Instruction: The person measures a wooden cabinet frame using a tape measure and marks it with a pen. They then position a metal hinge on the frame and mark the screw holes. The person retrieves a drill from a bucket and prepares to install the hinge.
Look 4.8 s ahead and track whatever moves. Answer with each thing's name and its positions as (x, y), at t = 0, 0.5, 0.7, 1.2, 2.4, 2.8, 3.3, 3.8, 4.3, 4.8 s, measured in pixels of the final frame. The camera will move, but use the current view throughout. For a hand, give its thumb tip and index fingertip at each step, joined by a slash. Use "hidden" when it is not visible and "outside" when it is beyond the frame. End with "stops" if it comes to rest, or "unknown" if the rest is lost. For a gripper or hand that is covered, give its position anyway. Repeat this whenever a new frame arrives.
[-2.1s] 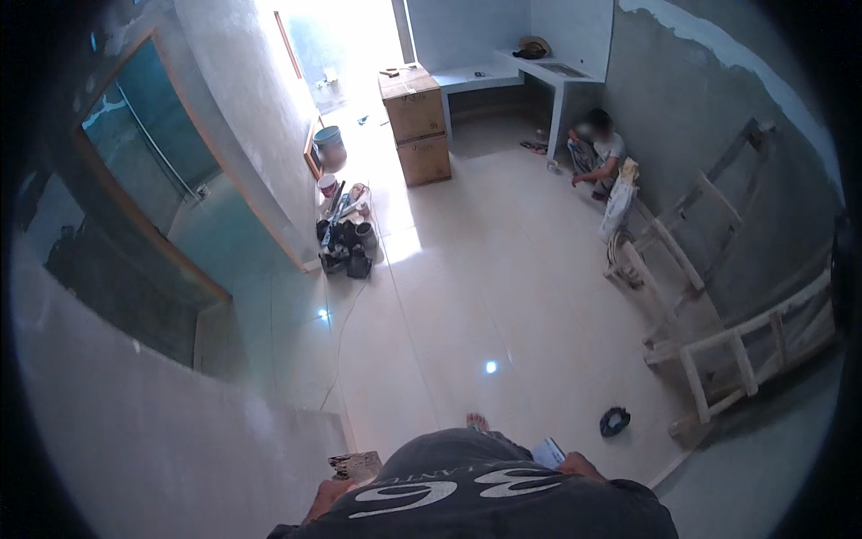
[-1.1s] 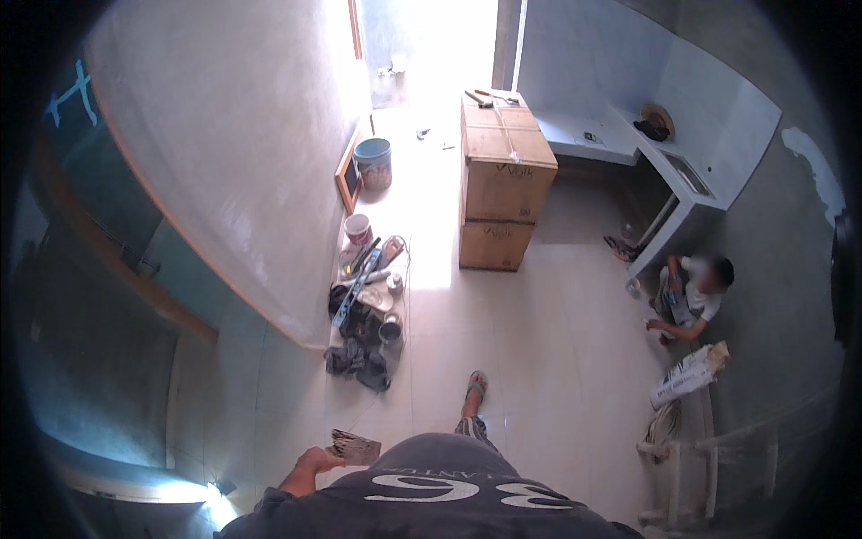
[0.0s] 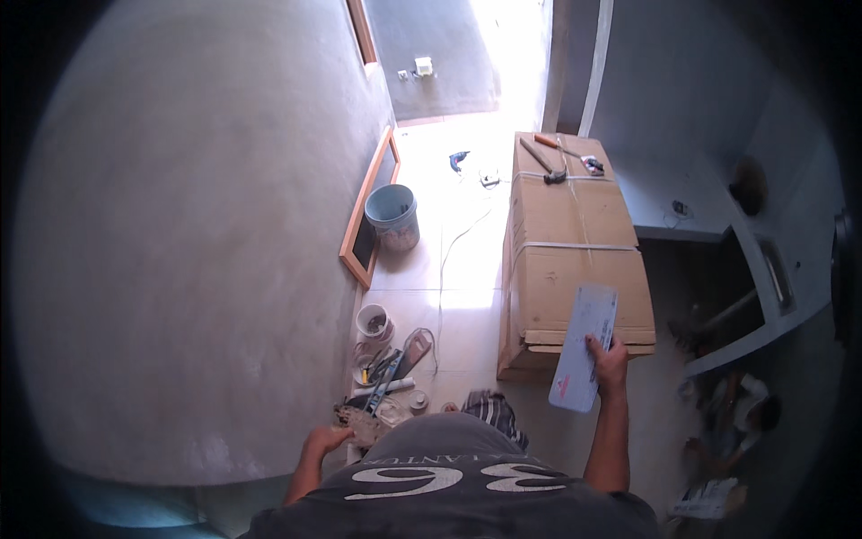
notched wooden block: (362, 427) (347, 299) (350, 254) (388, 167) (420, 128) (422, 135) (423, 142) (440, 135) (480, 145) (461, 155)
flat silver printed case: (585, 348) (560, 235) (553, 188) (564, 179) (540, 118) (543, 115) (530, 90) (513, 85) (509, 86) (509, 106)
left hand: (352, 434)/(333, 437) (332, 307)/(321, 315) (328, 259)/(311, 269) (370, 169)/(357, 179) (408, 126)/(394, 132) (413, 136)/(398, 144) (424, 139)/(409, 152) (443, 131)/(446, 143) (478, 136)/(487, 147) (468, 142)/(472, 154)
right hand: (590, 337)/(595, 335) (571, 221)/(569, 226) (563, 176)/(561, 184) (574, 166)/(574, 175) (550, 110)/(549, 118) (551, 107)/(550, 115) (535, 82)/(534, 89) (512, 79)/(512, 84) (505, 82)/(507, 86) (503, 104)/(506, 108)

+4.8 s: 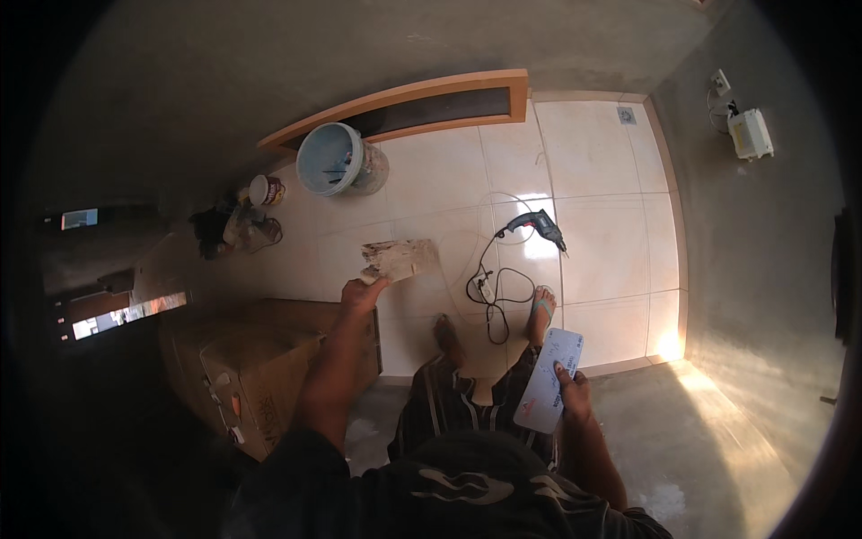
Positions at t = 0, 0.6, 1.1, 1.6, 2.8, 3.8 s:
notched wooden block: (399, 259) (417, 233) (421, 209) (427, 224) stops
flat silver printed case: (550, 380) (533, 323) (482, 334) (475, 283) (493, 269) (591, 325)
small metal hinge: hidden hidden hidden hidden (453, 327) (476, 324)
left hand: (386, 281)/(373, 286) (407, 227)/(388, 237) (423, 162)/(403, 163) (407, 183)/(403, 192) (450, 314)/(453, 322) (471, 316)/(474, 320)
right hand: (559, 367)/(555, 369) (538, 322)/(540, 322) (484, 335)/(490, 337) (475, 284)/(480, 282) (499, 268)/(499, 265) (596, 323)/(597, 324)

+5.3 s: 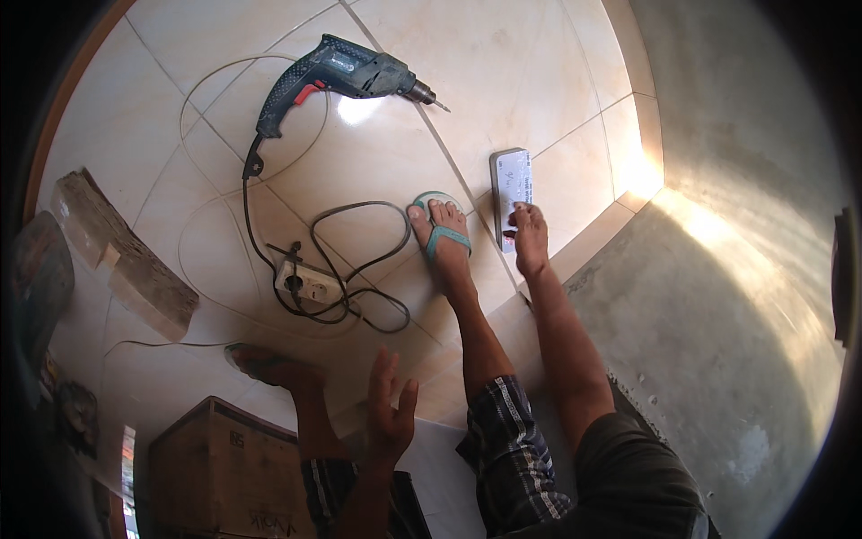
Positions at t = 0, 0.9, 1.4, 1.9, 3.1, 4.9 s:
left hand: (416, 385)/(394, 356) (391, 377)/(369, 355) (331, 447)/(309, 426) (387, 518)/(332, 496) (387, 495)/(345, 480) (184, 523)/(179, 500)
right hand: (519, 210)/(514, 209) (509, 209)/(527, 190) (440, 325)/(448, 301) (484, 468)/(513, 402) (490, 420)/(525, 377) outside/(471, 470)

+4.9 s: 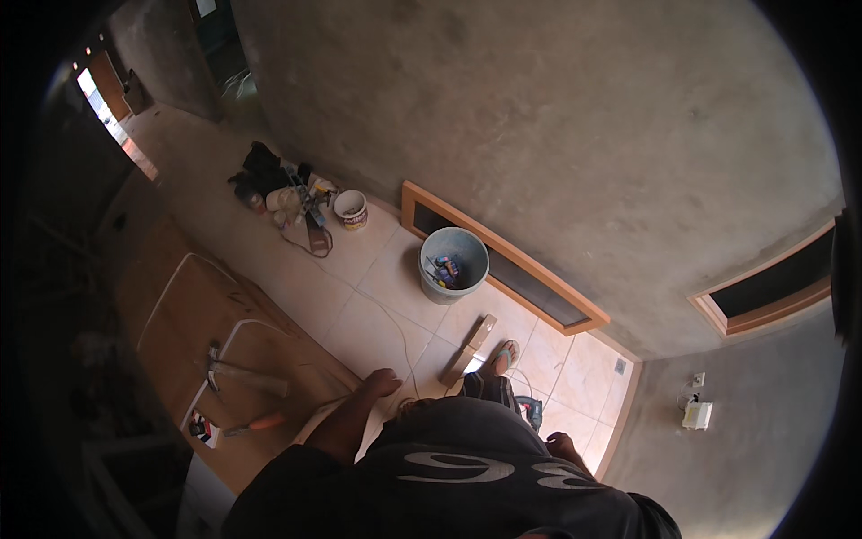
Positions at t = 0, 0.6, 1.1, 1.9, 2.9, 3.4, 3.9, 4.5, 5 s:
wooden frame with glass pane: (505, 267) (505, 267) (482, 264) (474, 251) (468, 262) (473, 294) (504, 313) (532, 343) (541, 368)
large blue plastic bucket: (453, 264) (453, 264) (453, 264) (453, 264) (434, 278) (422, 277) stops
left hand: (403, 382)/(395, 377) (407, 380)/(402, 386) (456, 357)/(437, 352) (455, 319)/(433, 311) (421, 302)/(412, 298) (421, 303)/(417, 316) (434, 227)/(450, 243) (455, 227)/(463, 252) (482, 284)/(476, 295)
right hand: (542, 443)/(550, 437) (546, 318)/(556, 297) (511, 269)/(515, 249) (507, 254)/(506, 247) (506, 262)/(498, 254) (544, 297)/(536, 284) (589, 342)/(585, 324) (596, 383)/(590, 363) (603, 394)/(595, 380)

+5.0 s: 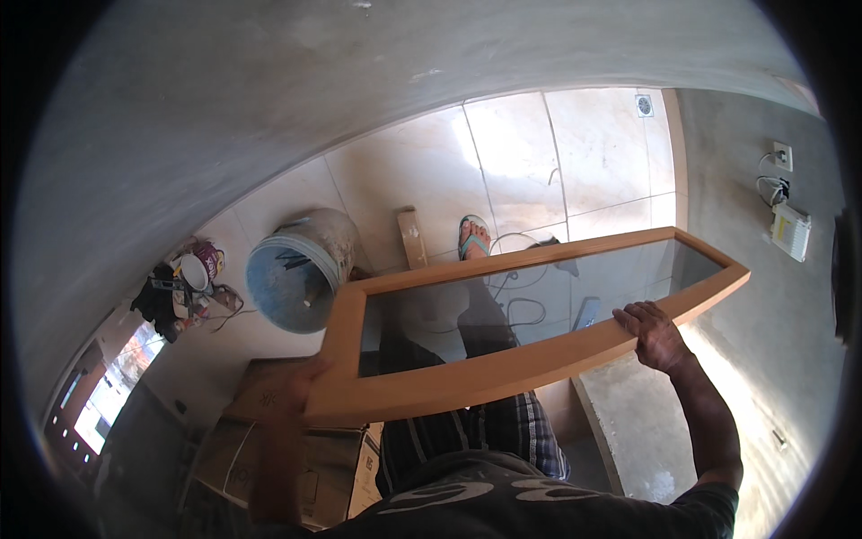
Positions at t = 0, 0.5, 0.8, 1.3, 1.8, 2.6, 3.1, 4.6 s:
wooden frame with glass pane: (523, 307) (530, 279) (522, 275) (510, 281) (516, 271) (521, 255) (512, 256) (497, 248)
left hand: (325, 357)/(340, 353) (369, 343)/(377, 343) (371, 326)/(380, 329) (366, 319)/(374, 322) (369, 314)/(375, 314) (372, 317)/(379, 319) (376, 309)/(382, 306) (389, 287)/(392, 283)
right hand: (639, 336)/(621, 312) (606, 297)/(588, 279) (602, 288)/(585, 269) (597, 294)/(581, 280) (600, 286)/(583, 269) (595, 267)/(578, 251) (602, 257)/(583, 244) (565, 254)/(549, 238)

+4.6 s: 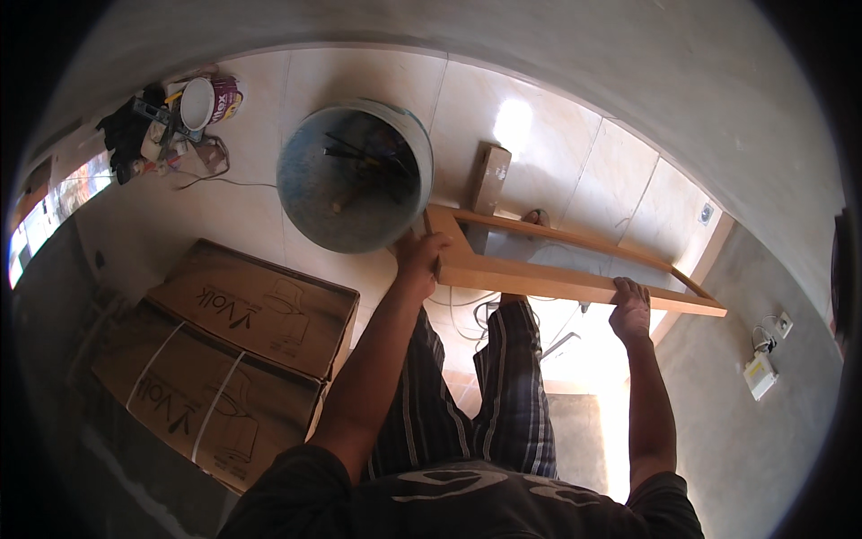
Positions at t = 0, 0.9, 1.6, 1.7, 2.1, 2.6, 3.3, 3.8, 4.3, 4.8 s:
wooden frame with glass pane: (566, 260) (597, 272) (597, 272) (597, 272) (597, 272) (597, 272) (597, 272) (597, 272) (597, 272) hidden
blue tape measure: hidden (380, 120) (380, 120) (380, 120) (380, 120) (380, 120) hidden hidden (398, 305) (471, 327)
left hand: (441, 236)/(440, 232) (390, 306)/(384, 294) (403, 403)/(399, 391) (398, 406)/(394, 395) (377, 385)/(373, 382) (389, 292)/(380, 280) (393, 128)/(383, 118) (392, 127)/(376, 118) (406, 308)/(393, 297) (471, 334)/(465, 315)
right hand: (623, 302)/(617, 280) (610, 320)/(632, 283) (537, 388)/(529, 371) (525, 390)/(521, 378) (524, 388)/(530, 370) (520, 390)/(537, 376) (484, 405)/(509, 393) (495, 407)/(514, 391) (472, 394)/(479, 391) (403, 168)/(410, 163)

